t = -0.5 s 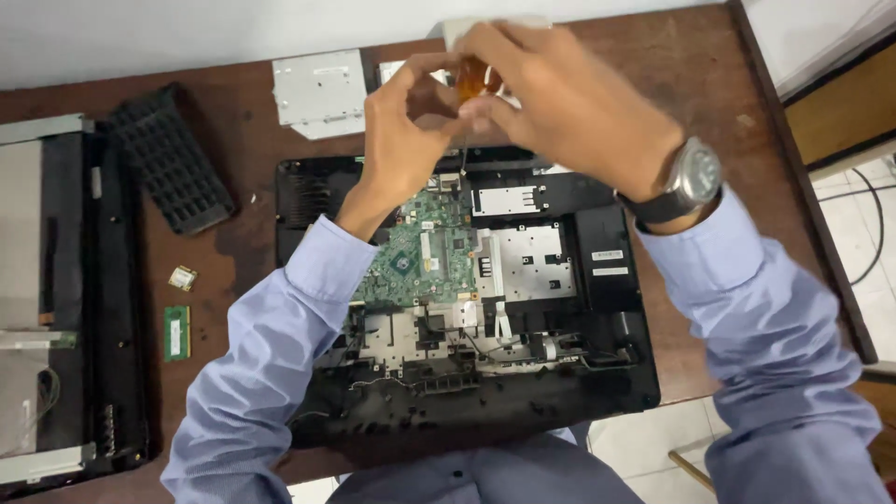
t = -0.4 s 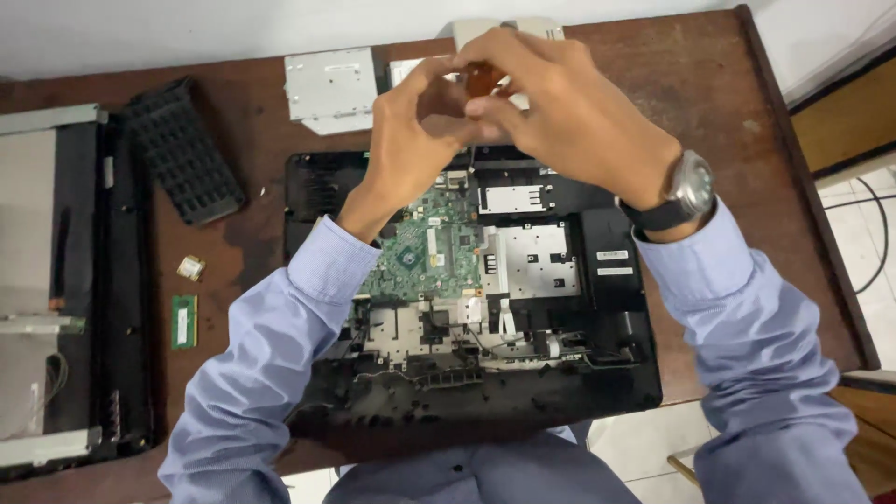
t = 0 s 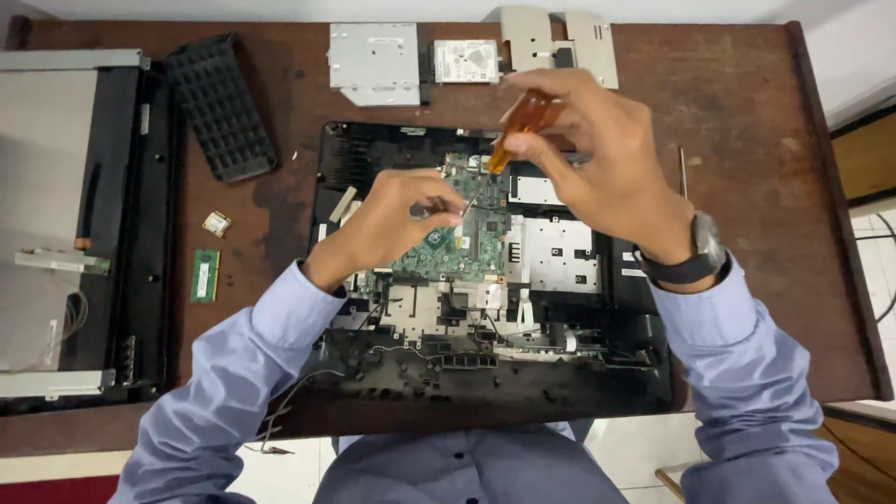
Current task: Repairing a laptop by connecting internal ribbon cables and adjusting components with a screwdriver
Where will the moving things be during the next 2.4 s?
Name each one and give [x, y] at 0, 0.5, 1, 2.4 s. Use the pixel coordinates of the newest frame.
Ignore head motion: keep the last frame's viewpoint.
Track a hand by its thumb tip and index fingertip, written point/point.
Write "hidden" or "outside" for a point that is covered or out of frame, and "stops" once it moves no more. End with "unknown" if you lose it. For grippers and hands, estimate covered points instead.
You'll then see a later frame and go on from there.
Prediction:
orange-handled screwdriver: [510, 140] [505, 148] [605, 146] [740, 170]
left hand: [464, 221]/[467, 214] [435, 234]/[442, 215] [460, 235]/[464, 226] [483, 215]/[484, 199]
right hand: [508, 143]/[514, 82] [514, 139]/[520, 88] [655, 113]/[692, 57] [808, 164]/[852, 144]

